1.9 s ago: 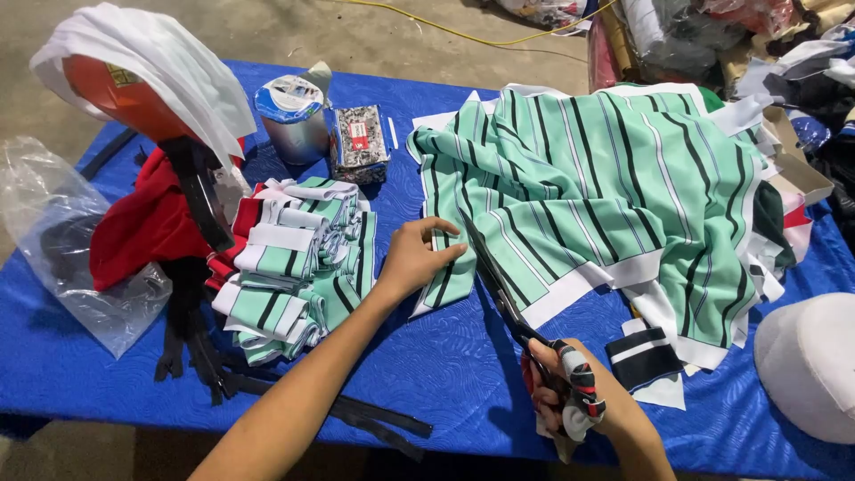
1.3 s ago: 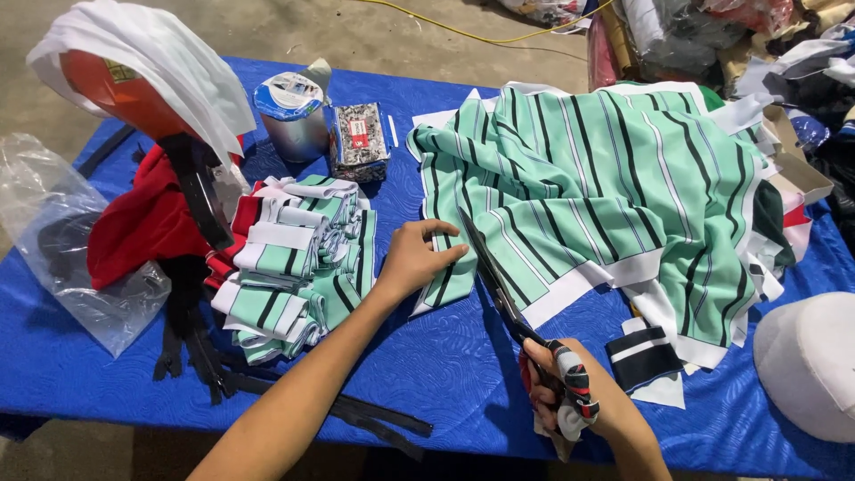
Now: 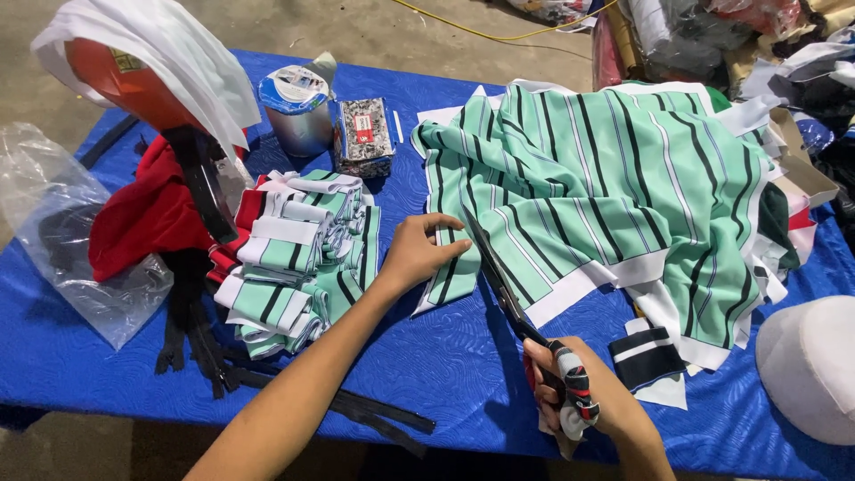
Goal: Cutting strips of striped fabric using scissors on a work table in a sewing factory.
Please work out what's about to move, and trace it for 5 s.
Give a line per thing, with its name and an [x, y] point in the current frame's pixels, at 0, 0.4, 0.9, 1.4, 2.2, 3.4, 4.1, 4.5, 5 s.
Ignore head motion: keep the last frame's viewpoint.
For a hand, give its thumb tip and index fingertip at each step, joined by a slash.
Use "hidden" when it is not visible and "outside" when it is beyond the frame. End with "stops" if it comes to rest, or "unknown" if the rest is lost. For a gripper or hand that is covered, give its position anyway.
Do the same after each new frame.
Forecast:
large black scissors with cloth-wrapped handles: [516, 318] [516, 319] [517, 317] [516, 319] [510, 313] [506, 309] stops
right hand: [517, 339]/[549, 390] [516, 339]/[546, 391] [520, 336]/[550, 390] [519, 337]/[541, 388] [515, 331]/[532, 377] [507, 327]/[528, 379] [502, 318]/[522, 365] [500, 321]/[521, 366] [508, 319]/[523, 363]

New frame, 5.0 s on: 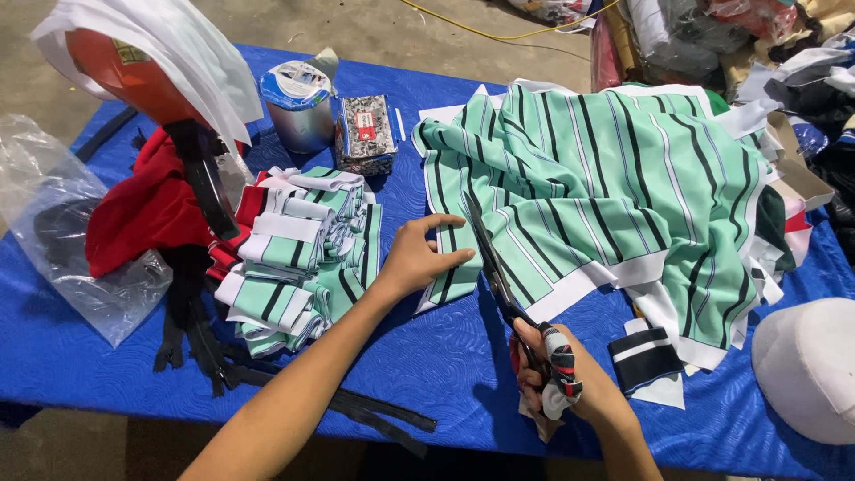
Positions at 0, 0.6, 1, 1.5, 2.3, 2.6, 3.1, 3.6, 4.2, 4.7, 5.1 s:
large black scissors with cloth-wrapped handles: [506, 303] [506, 303] [504, 303] [505, 295] [503, 298] [525, 316] [593, 265] [567, 216] [549, 315] [546, 325] [543, 307]
left hand: [470, 250]/[466, 222] [472, 252]/[466, 222] [471, 253]/[465, 223] [472, 255]/[467, 226] [471, 255]/[466, 226] [429, 227]/[438, 209] [523, 293]/[524, 276] [440, 256]/[455, 247] [456, 236]/[455, 228] [474, 255]/[480, 241] [467, 256]/[476, 240]
right hand: [511, 319]/[526, 363] [506, 320]/[527, 367] [502, 324]/[533, 366] [506, 312]/[524, 357] [500, 317]/[528, 363] [555, 332]/[548, 373] [627, 282]/[594, 321] [583, 220]/[565, 260] [582, 333]/[585, 378] [567, 357]/[575, 385] [559, 333]/[587, 374]

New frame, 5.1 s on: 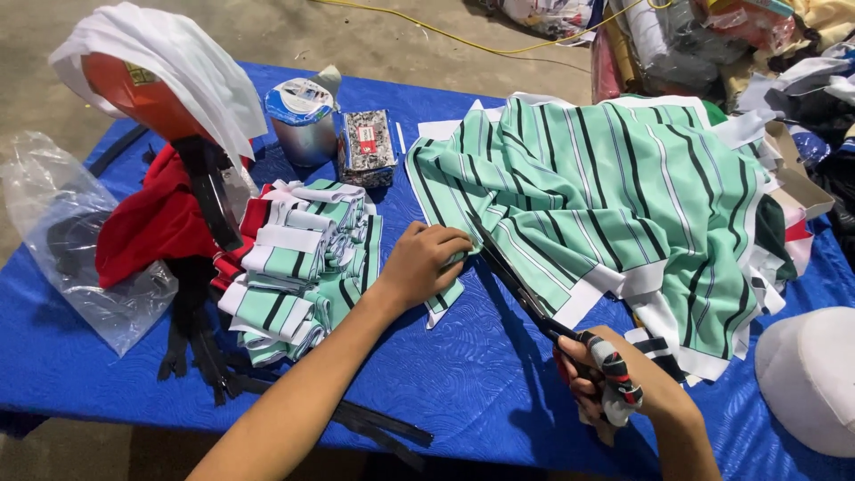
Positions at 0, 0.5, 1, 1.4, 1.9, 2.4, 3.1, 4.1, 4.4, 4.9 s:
large black scissors with cloth-wrapped handles: [538, 314] [537, 308] [535, 306] [532, 306] [534, 308] [534, 308] [537, 310] [528, 316] [516, 321] [502, 309]
left hand: [464, 265]/[472, 248] [454, 264]/[477, 251] [453, 266]/[479, 251] [452, 264]/[478, 251] [454, 260]/[477, 249] [453, 262]/[476, 250] [479, 259]/[431, 244] [453, 237]/[449, 226] [446, 239]/[452, 226] [446, 251]/[435, 209]
right hand: [554, 340]/[582, 381] [545, 340]/[577, 371] [539, 335]/[573, 369] [540, 337]/[572, 371] [541, 339]/[574, 370] [538, 340]/[577, 371] [549, 332]/[581, 375] [551, 338]/[559, 376] [534, 340]/[541, 386] [515, 329]/[531, 379]

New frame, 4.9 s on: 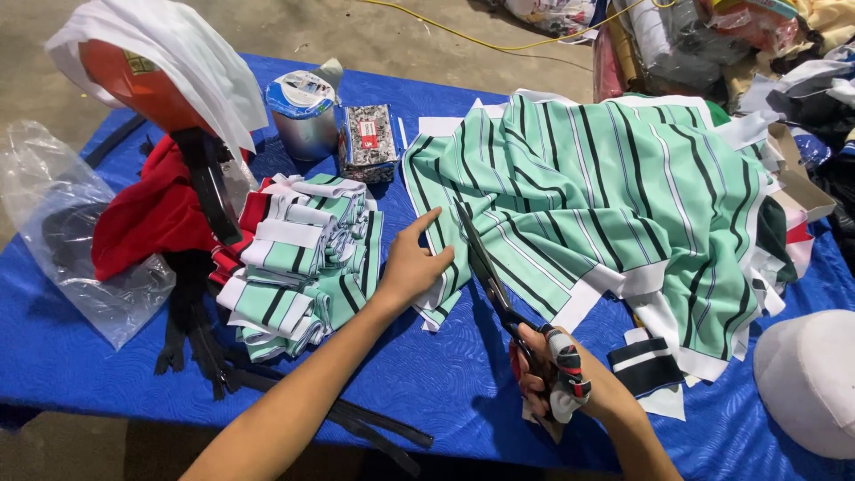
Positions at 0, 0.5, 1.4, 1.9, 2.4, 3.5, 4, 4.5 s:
large black scissors with cloth-wrapped handles: [505, 307] [502, 304] [501, 301] [497, 299] [495, 296] [488, 290] [485, 290] [483, 283]
right hand: [518, 328]/[534, 378] [507, 321]/[533, 373] [509, 318]/[533, 370] [504, 317]/[528, 366] [502, 314]/[524, 364] [495, 308]/[511, 353] [490, 307]/[512, 356] [488, 300]/[504, 347]

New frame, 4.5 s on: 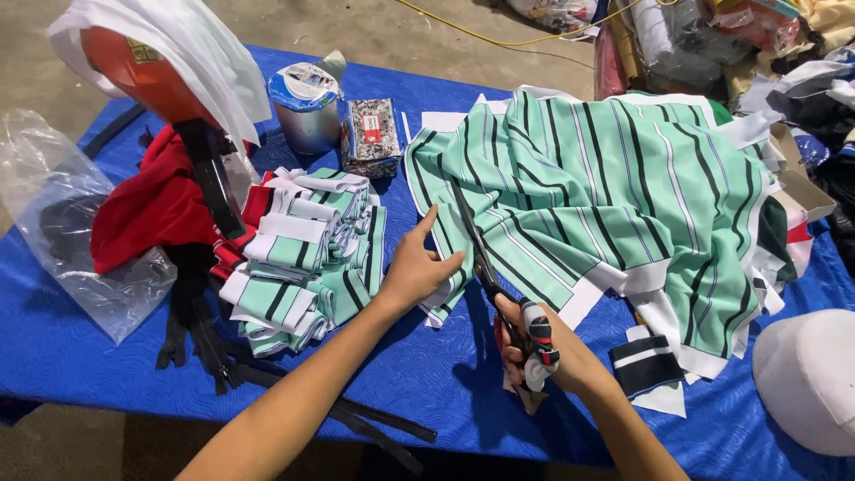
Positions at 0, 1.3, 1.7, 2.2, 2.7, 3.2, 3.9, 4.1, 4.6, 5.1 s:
large black scissors with cloth-wrapped handles: [489, 281] [488, 276] [486, 275] [485, 275] [485, 267] [483, 267] [545, 306] [592, 287] [545, 212] [579, 230]
large mint green striped fabric: [604, 206] [604, 206] [604, 207] [603, 206] [604, 206] [604, 206] [606, 206] [608, 206] [622, 205] [624, 205]
left hand: [462, 254]/[433, 202] [467, 267]/[437, 212] [466, 264]/[437, 210] [464, 264]/[436, 210] [464, 268]/[438, 211] [464, 269]/[439, 210] [435, 239]/[426, 199] [497, 291]/[495, 253] [474, 260]/[461, 215] [473, 243]/[464, 208]
right hand: [494, 297]/[510, 344] [494, 297]/[511, 348] [480, 294]/[495, 348] [475, 293]/[491, 349] [477, 284]/[492, 339] [476, 280]/[495, 336] [587, 327]/[568, 362] [650, 307]/[619, 348] [584, 218]/[550, 256] [599, 231]/[579, 271]

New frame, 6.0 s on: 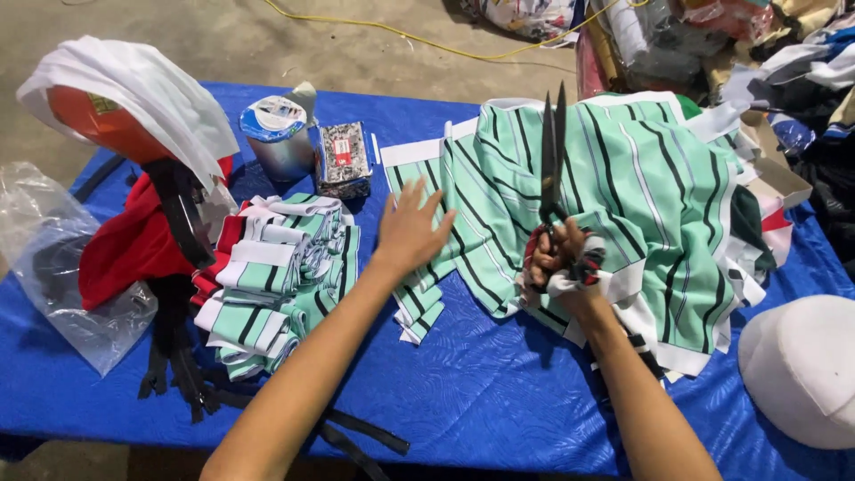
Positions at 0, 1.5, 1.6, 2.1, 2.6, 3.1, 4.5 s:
large black scissors with cloth-wrapped handles: [550, 211] [513, 348] [507, 338] [484, 308] stops
large mint green striped fabric: [588, 203] [568, 210] [568, 210] [564, 209] stops
left hand: [458, 212]/[442, 193] [434, 263]/[435, 256] [431, 271]/[434, 263] [430, 266]/[432, 255] [431, 264]/[440, 259] stops
right hand: [566, 219]/[537, 249] [546, 367]/[537, 414] [535, 354]/[536, 405] [497, 326]/[521, 373] [492, 334]/[521, 375] [494, 335]/[523, 370] [490, 337]/[517, 374]

